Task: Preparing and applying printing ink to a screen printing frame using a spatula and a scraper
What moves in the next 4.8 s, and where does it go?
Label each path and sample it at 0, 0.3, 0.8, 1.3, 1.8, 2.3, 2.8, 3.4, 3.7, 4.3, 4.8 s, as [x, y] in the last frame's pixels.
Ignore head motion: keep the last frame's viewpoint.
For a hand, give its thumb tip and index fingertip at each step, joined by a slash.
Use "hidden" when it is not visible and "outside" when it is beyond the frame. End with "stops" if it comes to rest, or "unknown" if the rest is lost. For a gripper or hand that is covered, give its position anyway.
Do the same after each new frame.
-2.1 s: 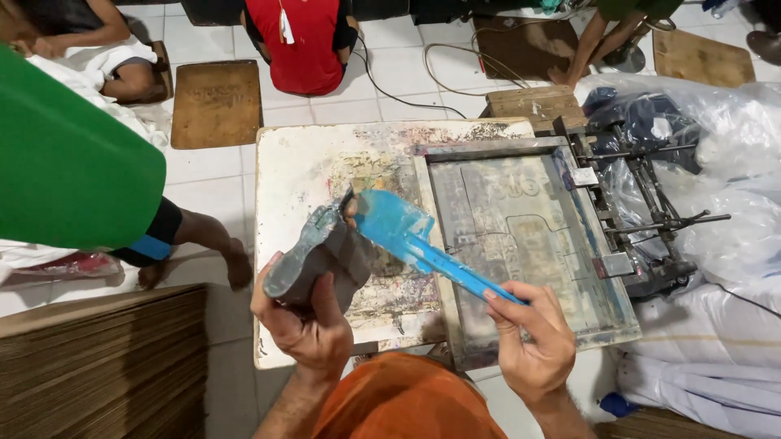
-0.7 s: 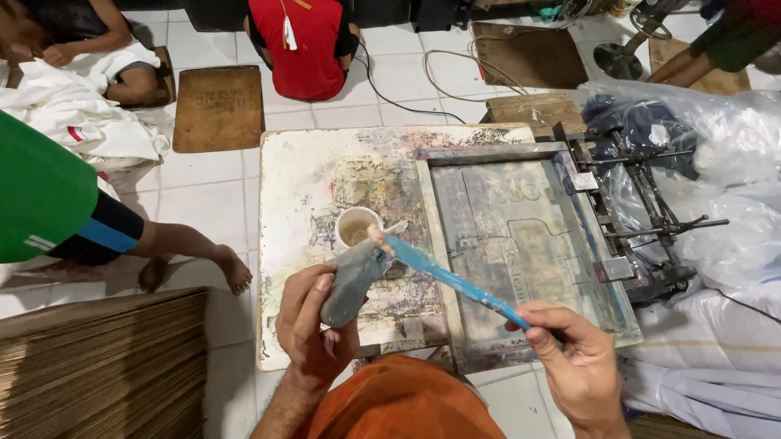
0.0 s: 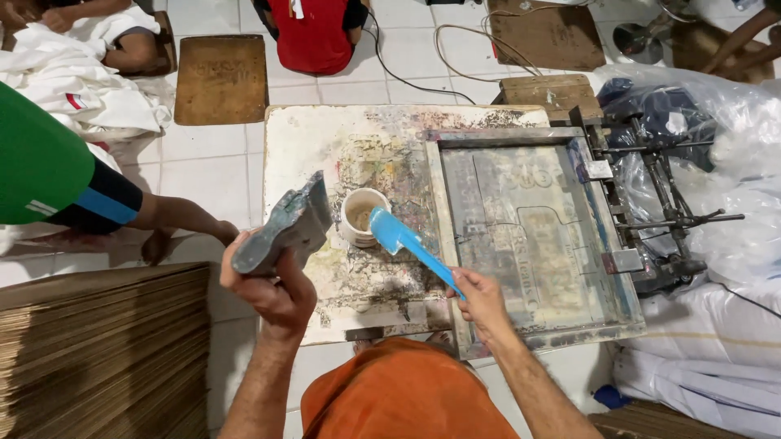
dark gray squeegee: [288, 228] [328, 217] [346, 214] [340, 208] [172, 243] [105, 355] [140, 328] [208, 287] [231, 285] [120, 333] [126, 344]
blue plastic spatula: [417, 250] [410, 250] [424, 252] [446, 253] [482, 240] [455, 299] [482, 300] [436, 310] [429, 315] [464, 291] [444, 296]
left hand: [281, 245]/[239, 238] [327, 233]/[292, 218] [346, 229]/[316, 215] [335, 229]/[312, 211] [40, 255]/[113, 207] outside/[19, 307] outside/[83, 253] [18, 286]/[191, 231] [114, 280]/[237, 232] outside/[51, 263] [7, 285]/[99, 281]
right hand: [457, 273]/[450, 270] [447, 276]/[444, 275] [463, 269]/[461, 268] [491, 274]/[488, 275] [526, 279]/[518, 271] [524, 329]/[505, 320] [555, 321]/[541, 313] [537, 343]/[498, 332] [532, 343]/[497, 336] [518, 330]/[517, 321] [500, 333]/[489, 327]

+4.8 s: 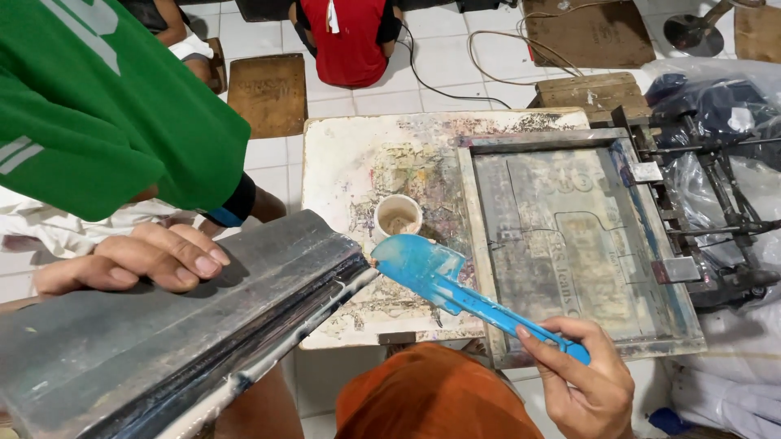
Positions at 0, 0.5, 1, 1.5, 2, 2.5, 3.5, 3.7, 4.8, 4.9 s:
dark gray squeegee: [189, 335] [224, 349] [259, 305] [253, 286] [184, 354] [201, 346] [219, 305] [191, 333] [242, 350] [247, 339]
blue plastic spatula: [476, 302] [445, 318] [434, 333] [456, 310] [460, 299] [435, 308] [441, 293] [455, 283] [447, 332] [441, 348]
left hand: [100, 281]/[168, 280] [63, 362]/[143, 310] [206, 395]/[218, 280] [191, 351]/[206, 264] [61, 359]/[112, 311] [101, 384]/[158, 302] [109, 361]/[171, 279] [102, 328]/[137, 293] [129, 400]/[185, 312] [159, 414]/[210, 304]
right hand: [534, 341]/[523, 334] [504, 362]/[494, 349] [500, 381]/[490, 366] [522, 381]/[519, 356] [514, 354]/[511, 337] [490, 361]/[480, 348] [500, 364]/[495, 341] [507, 351]/[506, 328] [518, 370]/[506, 356] [513, 383]/[500, 369]

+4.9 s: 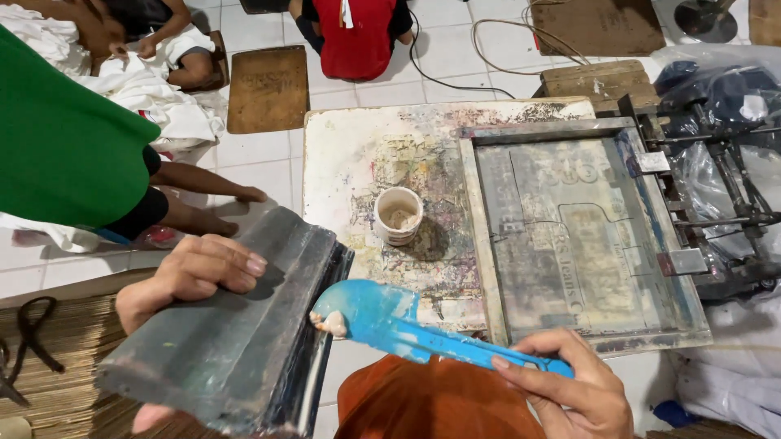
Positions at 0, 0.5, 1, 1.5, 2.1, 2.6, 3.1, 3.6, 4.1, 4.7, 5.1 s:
dark gray squeegee: [238, 329] [254, 291] [232, 213] [296, 209] [348, 194] [340, 200] [329, 190] [453, 183] [500, 206] [475, 150] [380, 206]
blue plastic spatula: [437, 339] [439, 363] [481, 243] [443, 251] [446, 252] [486, 279] [575, 266] [667, 278] [682, 263] [692, 255] [610, 228]
left hand: [147, 403]/[201, 294] [194, 354]/[219, 263] [133, 233]/[160, 212] [258, 214]/[240, 216] [339, 200]/[306, 195] [330, 200]/[298, 197] [267, 189]/[274, 190] [430, 161]/[422, 156] [499, 168]/[483, 171] [458, 116]/[458, 134] [354, 175]/[337, 170]
right hand: [510, 374]/[496, 360] [525, 384]/[512, 372] [530, 289]/[519, 271] [474, 273]/[468, 265] [481, 275]/[478, 271] [527, 300]/[524, 296] [615, 313]/[603, 305] [706, 322]/[693, 315] [734, 292]/[720, 288] [745, 282]/[729, 275] [677, 239]/[665, 232]

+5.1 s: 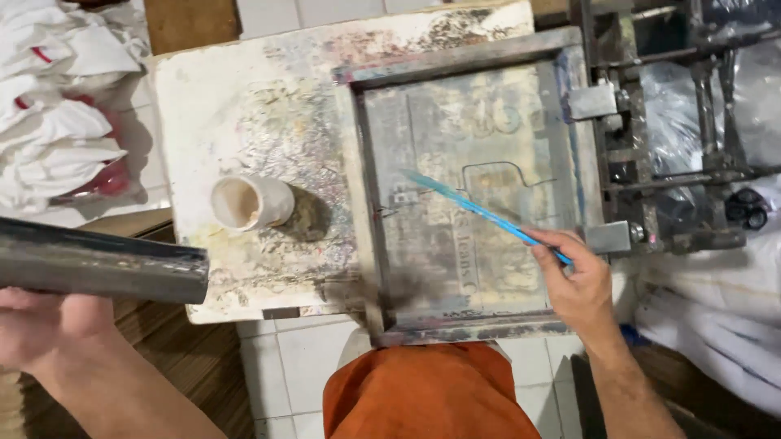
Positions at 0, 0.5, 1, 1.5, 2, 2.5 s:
dark gray squeegee: [92, 262] outside outside outside outside outside
blue plastic spatula: [486, 215] [263, 201] [231, 227] [197, 255] hidden hidden
left hand: outside outside outside outside outside [389, 363]/[392, 366]
right hand: [537, 248]/[528, 236] [249, 230]/[247, 222] unknown

